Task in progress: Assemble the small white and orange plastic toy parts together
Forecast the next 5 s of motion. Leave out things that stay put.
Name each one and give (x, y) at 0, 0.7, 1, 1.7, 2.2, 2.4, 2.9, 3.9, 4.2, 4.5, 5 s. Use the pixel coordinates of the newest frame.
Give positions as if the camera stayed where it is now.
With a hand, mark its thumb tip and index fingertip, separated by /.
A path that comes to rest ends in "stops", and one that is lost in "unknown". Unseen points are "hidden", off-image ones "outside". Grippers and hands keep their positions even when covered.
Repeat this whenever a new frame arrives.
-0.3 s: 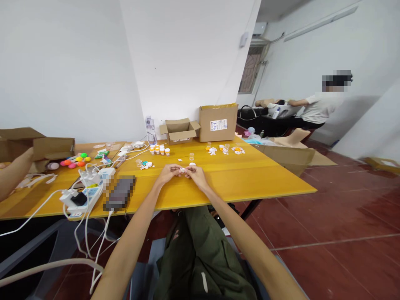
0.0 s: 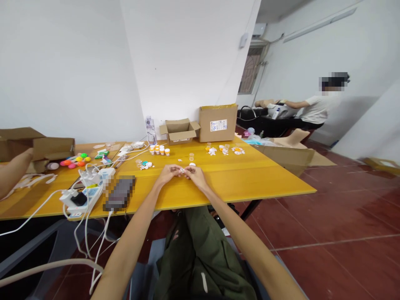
small white toy piece: (182, 170) (181, 171) (182, 171) (179, 168) (171, 163) (171, 163) (172, 164) (178, 166) (177, 167) (178, 167) (180, 168)
tiny pale plastic part: (179, 160) (179, 160) (179, 160) (179, 160) (179, 160) hidden hidden (181, 168) (182, 168) hidden hidden
left hand: (184, 172)/(183, 171) (184, 173)/(182, 172) (184, 173)/(182, 172) (182, 168)/(180, 169) (174, 162)/(173, 162) (174, 163)/(173, 162) (175, 165)/(171, 165) (180, 169)/(176, 167) (179, 169)/(177, 168) (180, 172)/(179, 169) (183, 171)/(180, 168)
right hand: (181, 170)/(182, 172) (180, 172)/(183, 174) (180, 172)/(183, 174) (179, 174)/(180, 173) (180, 172)/(176, 168) (177, 168)/(175, 166) (179, 172)/(175, 172) (182, 171)/(178, 169) (182, 170)/(178, 168) (180, 169)/(177, 170) (181, 167)/(180, 170)

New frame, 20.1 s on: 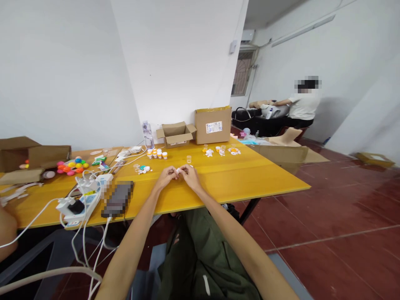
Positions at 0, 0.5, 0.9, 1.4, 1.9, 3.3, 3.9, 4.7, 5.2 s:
small white toy piece: (178, 170) (178, 170) (178, 170) (178, 170) (179, 170) (180, 169) (199, 166) (191, 170) (190, 171)
left hand: (181, 173)/(176, 176) (180, 173)/(176, 176) (180, 173)/(176, 176) (179, 174)/(176, 174) (180, 173)/(178, 174) (182, 173)/(180, 172) (189, 177)/(186, 169) (193, 176)/(191, 175) (194, 176)/(191, 175)
right hand: (178, 171)/(177, 172) (179, 171)/(178, 172) (179, 171)/(178, 172) (177, 169)/(178, 170) (177, 170)/(177, 171) (180, 168)/(180, 170) (198, 163)/(200, 166) (190, 169)/(186, 171) (189, 171)/(184, 171)

